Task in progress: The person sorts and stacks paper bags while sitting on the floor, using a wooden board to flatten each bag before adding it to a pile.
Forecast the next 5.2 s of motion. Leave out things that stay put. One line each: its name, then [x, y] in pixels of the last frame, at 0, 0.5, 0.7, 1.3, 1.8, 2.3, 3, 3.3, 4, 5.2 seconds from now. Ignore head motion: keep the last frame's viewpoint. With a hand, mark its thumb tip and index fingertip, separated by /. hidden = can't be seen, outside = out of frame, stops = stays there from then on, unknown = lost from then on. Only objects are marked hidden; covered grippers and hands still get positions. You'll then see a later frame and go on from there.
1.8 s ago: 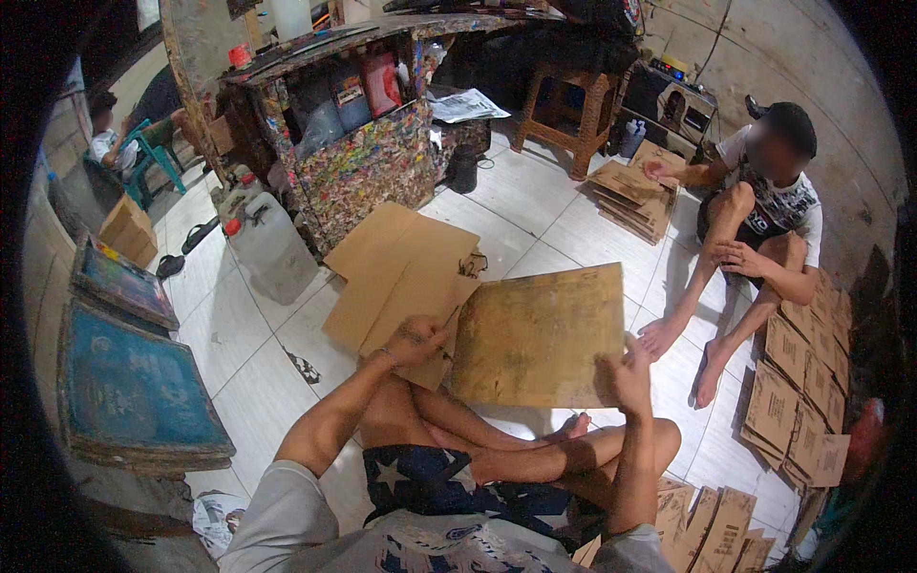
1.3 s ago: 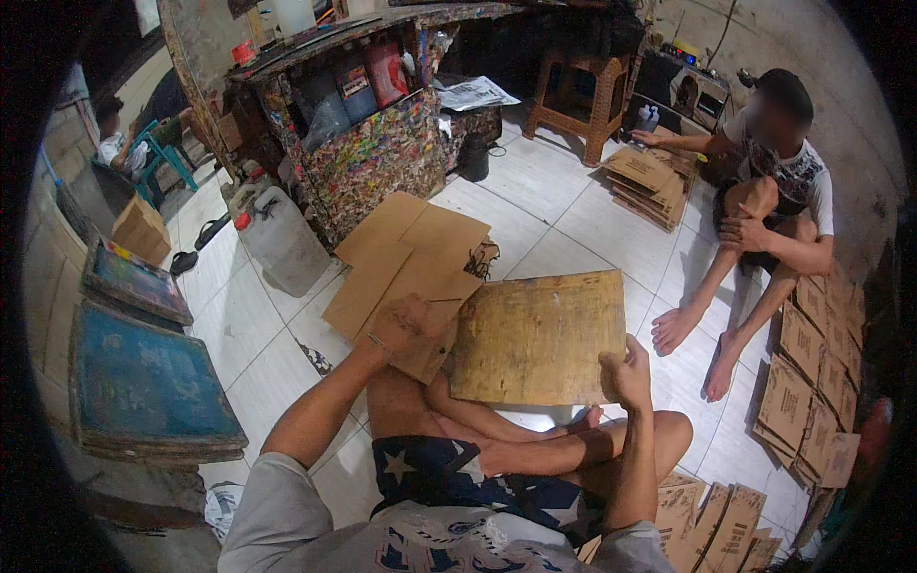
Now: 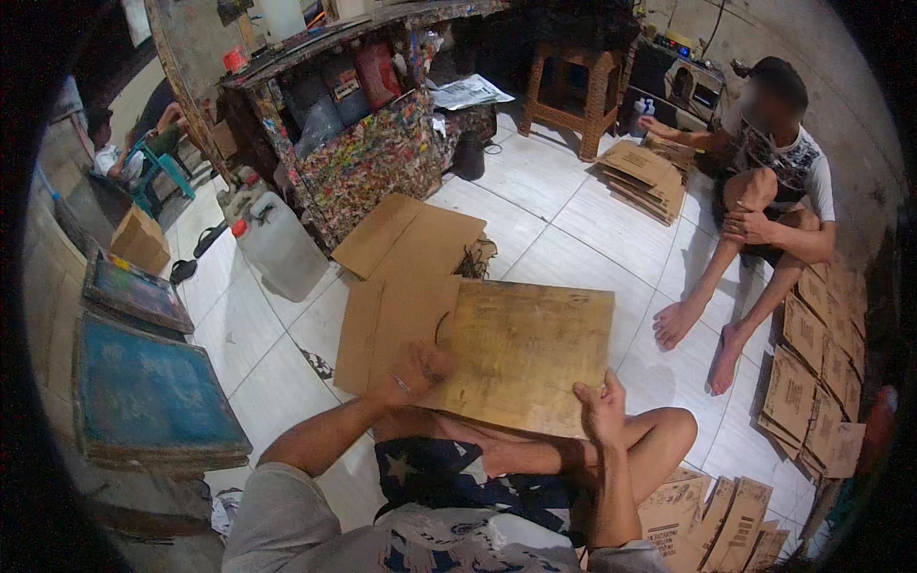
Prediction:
worn brown wooden board: [524, 355] [546, 350] [546, 349] [527, 359] [584, 333] [618, 322] hidden hidden hidden hidden
brown paper bag with cord handles: [394, 332] [406, 333] [418, 332] [441, 335] [488, 315] [509, 324] [494, 294] [481, 199] outside hidden
brown paper bag with cord handles: hidden hidden hidden hidden hidden hidden hidden hidden [415, 257] [413, 307]
left hand: [446, 372]/[445, 366] [456, 383]/[459, 374] [470, 388]/[473, 380] [485, 400]/[488, 389] [445, 308]/[424, 278] [430, 314]/[444, 310] [414, 281]/[430, 282] [386, 234]/[432, 215] [434, 417]/[439, 412] [437, 363]/[448, 355]
right hand: [574, 384]/[580, 364] [605, 381]/[610, 359] [603, 375]/[604, 353] [520, 389]/[528, 371] [569, 377]/[578, 359] [619, 354]/[627, 331] [575, 327]/[589, 298] [550, 260]/[569, 241] [529, 66]/[536, 63] [435, 336]/[431, 326]

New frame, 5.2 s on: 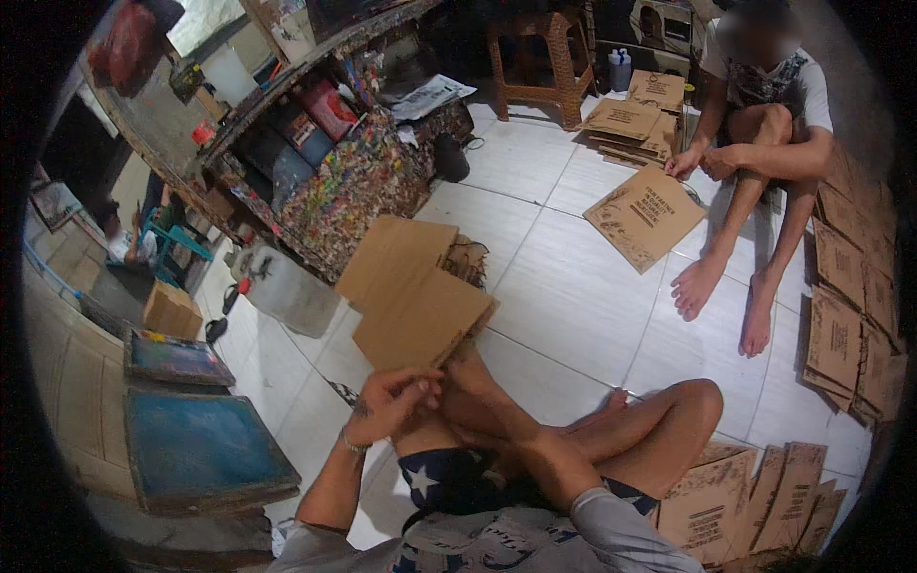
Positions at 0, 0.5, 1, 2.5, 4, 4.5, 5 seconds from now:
wooden board with yellow stain: hidden hidden hidden hidden [581, 315] [512, 400] [515, 385]
brown paper bag with cord handles: [423, 322] [396, 368] [420, 408] [416, 406] [399, 405] [404, 407] [413, 422]
left hand: [423, 386]/[435, 376] [391, 406]/[365, 387] [438, 473]/[423, 445] [436, 463]/[425, 446] [402, 407]/[402, 409] [425, 420]/[425, 421] [443, 433]/[439, 434]
right hand: [436, 353]/[434, 342] [424, 406]/[419, 398] [542, 403]/[545, 385] [400, 402]/[397, 391] [642, 351]/[641, 343] [566, 357]/[560, 338] [565, 343]/[561, 330]

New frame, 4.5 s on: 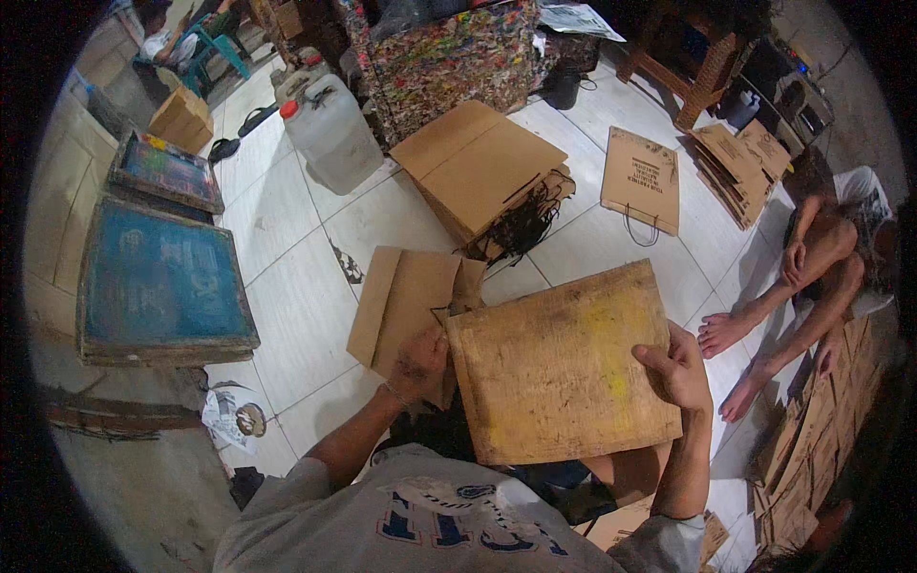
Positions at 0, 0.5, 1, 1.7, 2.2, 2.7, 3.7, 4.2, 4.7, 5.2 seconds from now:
wooden board with yellow stain: [563, 365] [564, 348] [556, 358] [592, 349] [623, 322] hidden hidden hidden hidden hidden
brown paper bag with cord handles: [410, 311] [415, 332] [409, 346] [493, 301] [502, 326] [500, 319] [565, 226] outside outside outside
left hand: [442, 340]/[438, 341] [458, 363]/[451, 361] [459, 374]/[453, 376] [444, 292]/[411, 244] [422, 305]/[437, 304] [427, 299]/[441, 297] [444, 236]/[463, 235] [462, 292]/[451, 269] [460, 298]/[450, 275] [443, 298]/[433, 274]
right hand: [640, 349]/[635, 326] [635, 331]/[631, 315] [623, 342]/[621, 329] [580, 357]/[579, 344] [603, 349]/[602, 337] [585, 333]/[581, 321] [611, 304]/[607, 289] outside [578, 364]/[582, 357] [576, 372]/[584, 364]

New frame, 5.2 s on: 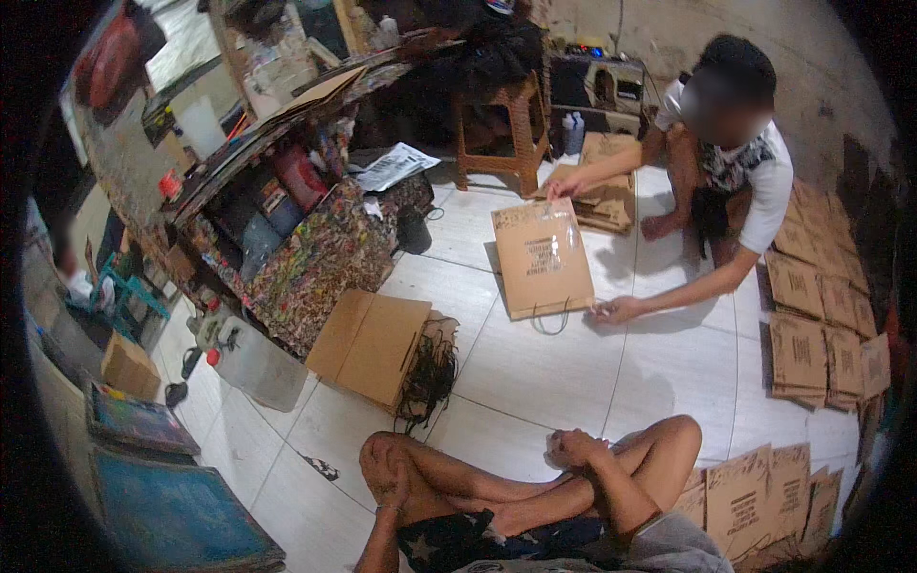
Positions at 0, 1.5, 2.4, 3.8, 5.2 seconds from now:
worn brown wooden board: hidden [654, 322] [654, 322] [558, 382] [534, 377]
brown paper bag with cord handles: [368, 345] [368, 345] [368, 345] [368, 345] [344, 355]
left hand: [402, 461]/[386, 446] [402, 457]/[383, 446] [399, 455]/[388, 443] [404, 356]/[395, 353] [380, 377]/[369, 380]
right hand: [550, 455]/[556, 443] [559, 460]/[562, 461] [567, 437]/[583, 415] [593, 404]/[628, 389] [576, 386]/[580, 377]

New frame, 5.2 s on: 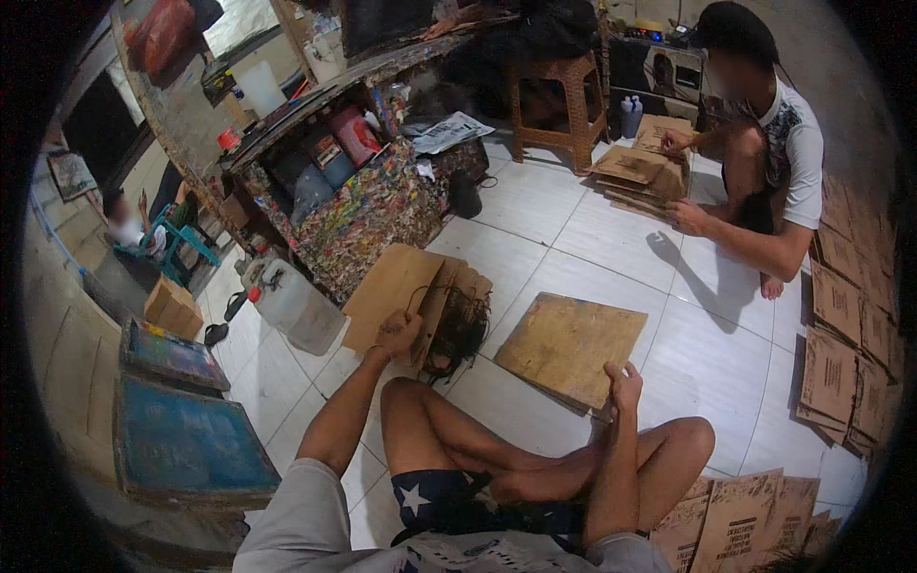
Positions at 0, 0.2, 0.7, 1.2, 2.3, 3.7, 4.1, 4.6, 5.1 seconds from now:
worn brown wooden board: [572, 350] [584, 349] [552, 359] [529, 322] [536, 357] [599, 370] hidden hidden hidden
brown paper bag with cord handles: [391, 298] [400, 297] [402, 323] [403, 324] [412, 357] [487, 374] [501, 369] [451, 209] [442, 61]
left hand: [422, 323]/[412, 325] [430, 320]/[420, 328] [438, 341]/[431, 350] [440, 355]/[436, 347] [463, 380]/[462, 376] [411, 369]/[427, 367] [436, 364]/[447, 357] [360, 292]/[432, 264] [465, 438]/[488, 445]
right hand: [610, 366]/[617, 358] [621, 370]/[623, 364] [626, 357]/[619, 337] [594, 315]/[589, 296] [595, 365]/[595, 351] [601, 385]/[611, 365] [597, 382]/[598, 364] [545, 259]/[559, 236] [513, 88]/[521, 81]

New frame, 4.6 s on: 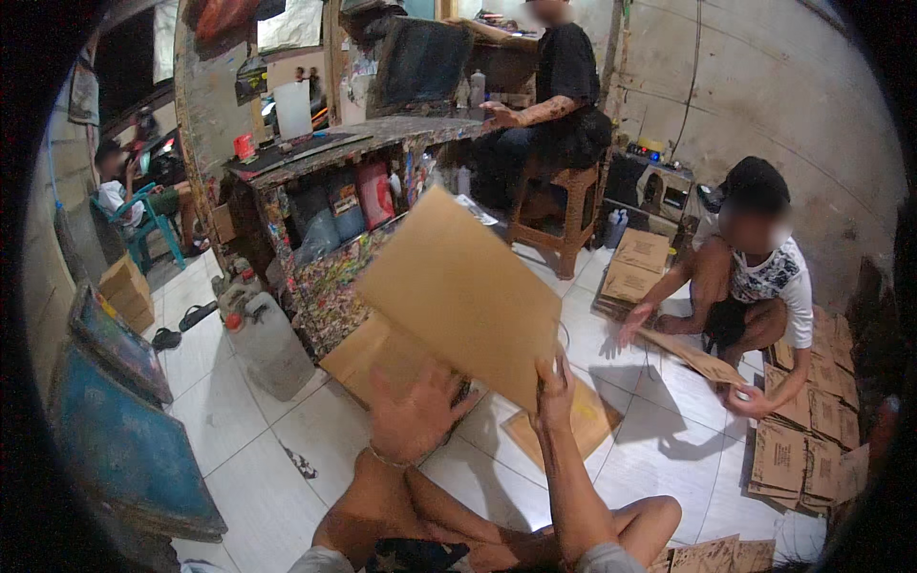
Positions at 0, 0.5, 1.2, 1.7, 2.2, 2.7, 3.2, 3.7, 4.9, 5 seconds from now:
wooden board with yellow stain: [573, 424] [573, 424] [537, 461] [539, 462] [539, 457] [530, 458] [531, 461] [541, 458] [506, 440] [504, 445]
brown paper bag with cord handles: [461, 298] [479, 152] hidden hidden hidden hidden hidden hidden hidden hidden
brown paper bag with cord handles: [365, 361] [365, 361] [365, 361] [365, 361] [365, 361] [412, 375] [390, 363] [371, 365] [378, 436] [380, 444]
left hand: [381, 367]/[458, 352] [434, 513]/[454, 520] [487, 495]/[483, 495] [497, 478]/[496, 482] [420, 384]/[411, 377] [417, 345]/[415, 348] [404, 418]/[385, 395] [380, 404]/[368, 400] [428, 459]/[427, 453] [427, 469]/[430, 456]
right hand: [546, 358]/[556, 338] [540, 198]/[546, 191] [540, 482]/[546, 478] [589, 457]/[600, 455] [584, 454]/[589, 456] [577, 455]/[581, 459] [575, 459]/[582, 461] [582, 450]/[577, 454] [581, 426]/[577, 403] [578, 430]/[575, 409]

